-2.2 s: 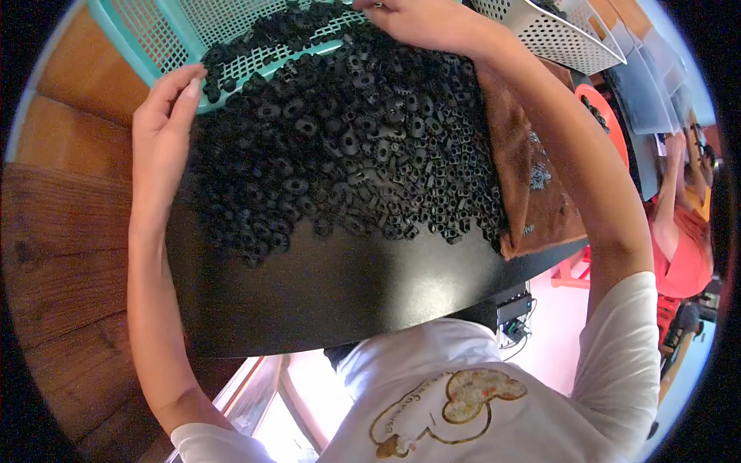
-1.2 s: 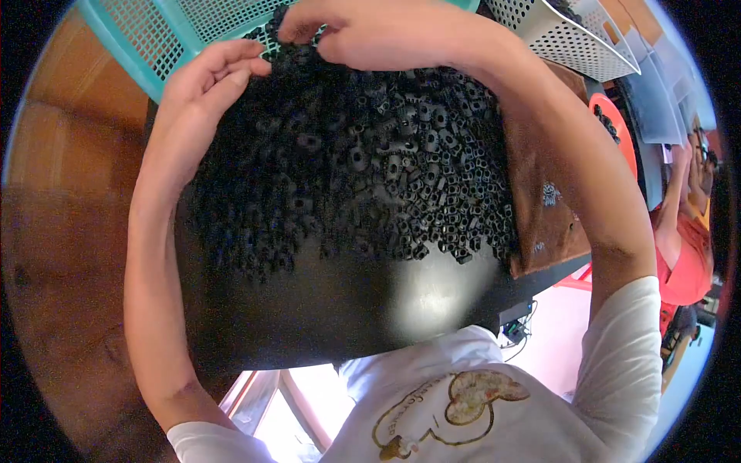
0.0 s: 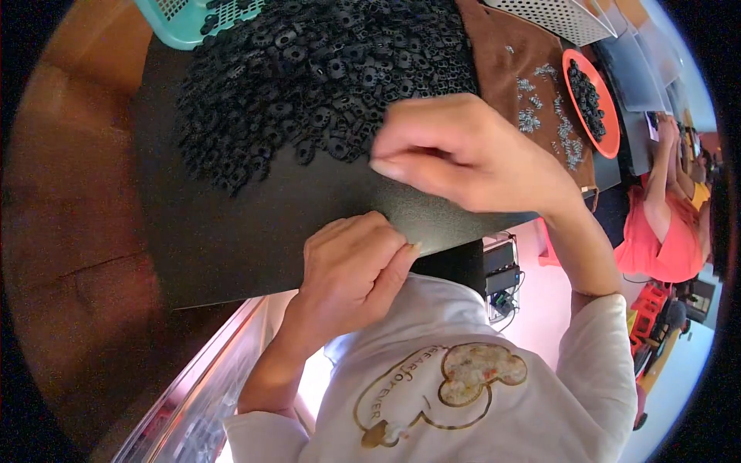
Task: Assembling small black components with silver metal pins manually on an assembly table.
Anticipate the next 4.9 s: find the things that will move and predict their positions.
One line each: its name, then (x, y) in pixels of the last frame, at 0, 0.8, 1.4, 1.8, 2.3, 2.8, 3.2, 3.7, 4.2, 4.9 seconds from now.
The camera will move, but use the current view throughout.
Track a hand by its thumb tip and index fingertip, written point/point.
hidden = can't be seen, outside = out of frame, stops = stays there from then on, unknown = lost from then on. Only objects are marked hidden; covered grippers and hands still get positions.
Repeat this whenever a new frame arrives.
black plastic cord lock housing: hidden (300, 152) (390, 218) (419, 232) (413, 224) (407, 224) (400, 222) (409, 220) (406, 228) (341, 224)
small silver metal spring: hidden hidden hidden hidden hidden hidden (544, 143) (421, 204) hidden hidden
left hand: (410, 250)/(397, 256) (392, 237)/(382, 247) (363, 224)/(385, 203) (392, 226)/(406, 224) (399, 221)/(414, 226) (398, 226)/(409, 230) (389, 221)/(401, 221) (388, 220)/(410, 212) (385, 222)/(407, 208) (321, 224)/(347, 229)
right hand: (394, 171)/(394, 160) (330, 161)/(330, 146) (420, 240)/(408, 206) (439, 257)/(438, 225) (570, 154)/(571, 148) (565, 145)/(566, 133) (552, 156)/(552, 146) (437, 214)/(437, 214) (433, 254)/(425, 216) (420, 157)/(419, 150)

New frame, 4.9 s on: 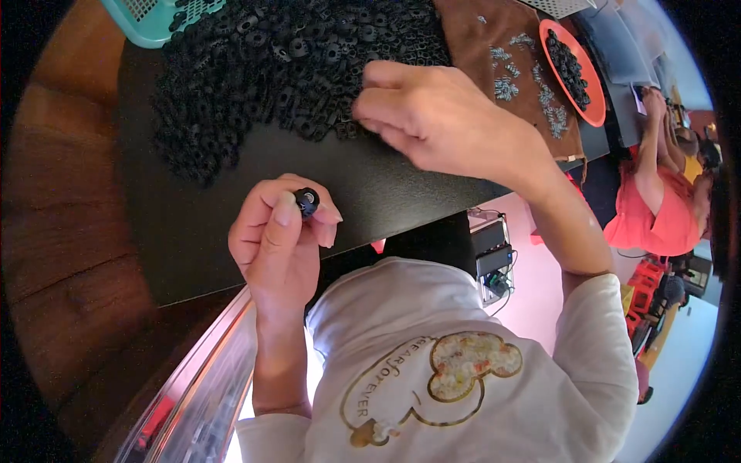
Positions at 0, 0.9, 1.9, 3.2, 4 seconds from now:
black plastic cord lock housing: (306, 201) (313, 199) (383, 200) (386, 202) (392, 201)
small black plastic insert: hidden (372, 133) (404, 193) stops
left hand: (283, 202)/(312, 206) (287, 200)/(318, 204) (357, 191)/(382, 193) (377, 204)/(378, 197) (381, 204)/(381, 196)
right hand: (390, 128)/(388, 122) (394, 146)/(399, 132) (422, 191)/(420, 185) (411, 202)/(416, 202) (418, 196)/(421, 198)

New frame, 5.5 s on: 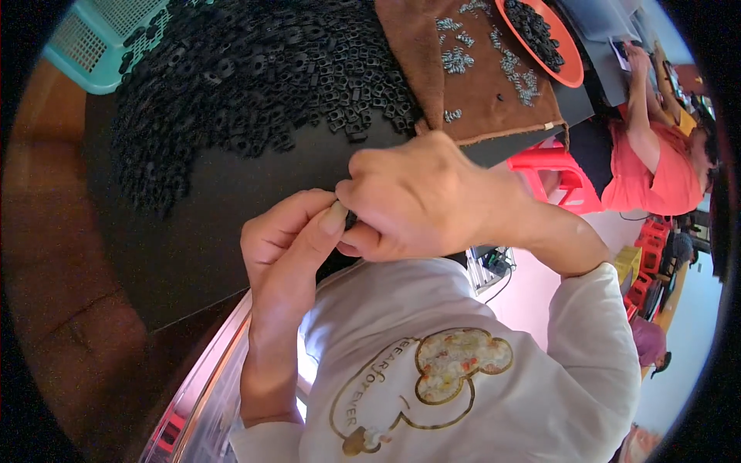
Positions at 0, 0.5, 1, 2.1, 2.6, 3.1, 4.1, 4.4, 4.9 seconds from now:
black plastic cord lock housing: hidden hidden hidden hidden hidden (227, 153) (286, 199) (313, 196) (313, 200)
left hand: (334, 212)/(352, 208) (340, 215)/(358, 213) (329, 219)/(346, 218) (341, 211)/(356, 225) (345, 213)/(351, 227) (334, 210)/(352, 228) (260, 191)/(301, 202) (291, 199)/(318, 196) (297, 203)/(323, 203)
right hand: (358, 224)/(376, 203) (365, 224)/(371, 178) (361, 232)/(365, 192) (409, 86)/(394, 61) (267, 152)/(269, 133) (253, 154)/(254, 139) (328, 205)/(288, 175) (380, 200)/(355, 173) (483, 74)/(464, 56)

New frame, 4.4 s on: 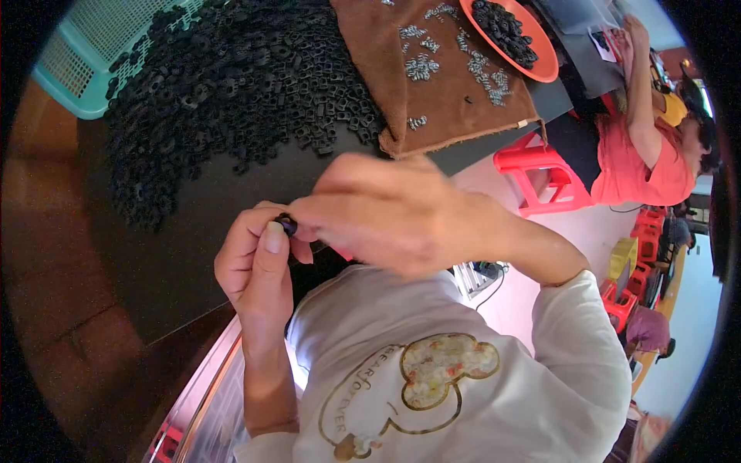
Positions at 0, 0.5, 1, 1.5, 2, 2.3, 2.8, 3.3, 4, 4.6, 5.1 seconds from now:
black plastic cord lock housing: (285, 225) (287, 227) (288, 223) (289, 222) (286, 222) (287, 223) (285, 220) (284, 218) (261, 208) (234, 203) (241, 208)
small silver metal spring: hidden hidden hidden hidden hidden hidden hidden (423, 92) (403, 98) (215, 188) hidden
right hand: (348, 224)/(321, 202) (456, 84)/(435, 67) (422, 53)/(415, 46) (445, 47)/(439, 39) (445, 39)/(429, 25) (475, 65)/(445, 50) (466, 86)/(446, 71) (441, 99)/(440, 88) (413, 111)/(419, 103) (225, 185)/(235, 194) (275, 207)/(253, 184)

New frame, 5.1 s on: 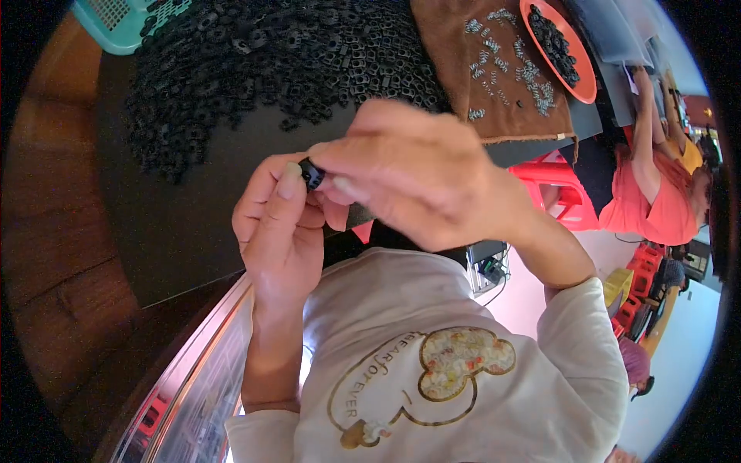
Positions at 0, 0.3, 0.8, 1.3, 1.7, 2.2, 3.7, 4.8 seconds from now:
black plastic cord lock housing: (310, 174) (295, 181) (321, 172) (316, 192) (321, 198) (330, 207) hidden (338, 208)
small black plastic insert: hidden hidden (381, 123) (386, 125) (380, 175) (361, 182) (356, 165) (354, 200)
left hand: (282, 175)/(317, 169) (269, 185)/(309, 181) (295, 177)/(328, 175) (289, 198)/(325, 199) (290, 201)/(330, 204) (299, 205)/(337, 208) unknown
right hand: (360, 178)/(344, 150) (439, 118)/(431, 105) (407, 132)/(412, 120) (400, 140)/(394, 122) (388, 176)/(375, 171) (376, 185)/(362, 180) (358, 179)/(364, 171) (363, 192)/(363, 185)

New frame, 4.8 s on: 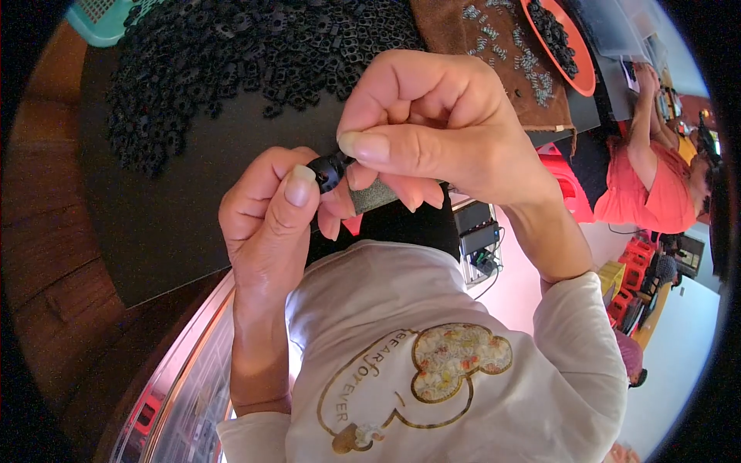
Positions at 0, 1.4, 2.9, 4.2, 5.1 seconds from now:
black plastic cord lock housing: (326, 172) (346, 170) (377, 176) hidden hidden
left hand: (294, 174)/(329, 173) (328, 158)/(347, 167) (364, 169)/(380, 176) (366, 184)/(373, 208) (374, 194)/(372, 217)
right hand: (356, 147)/(356, 143) (370, 167)/(368, 160) (387, 188)/(408, 159) (389, 125)/(400, 113) (277, 81)/(263, 74)

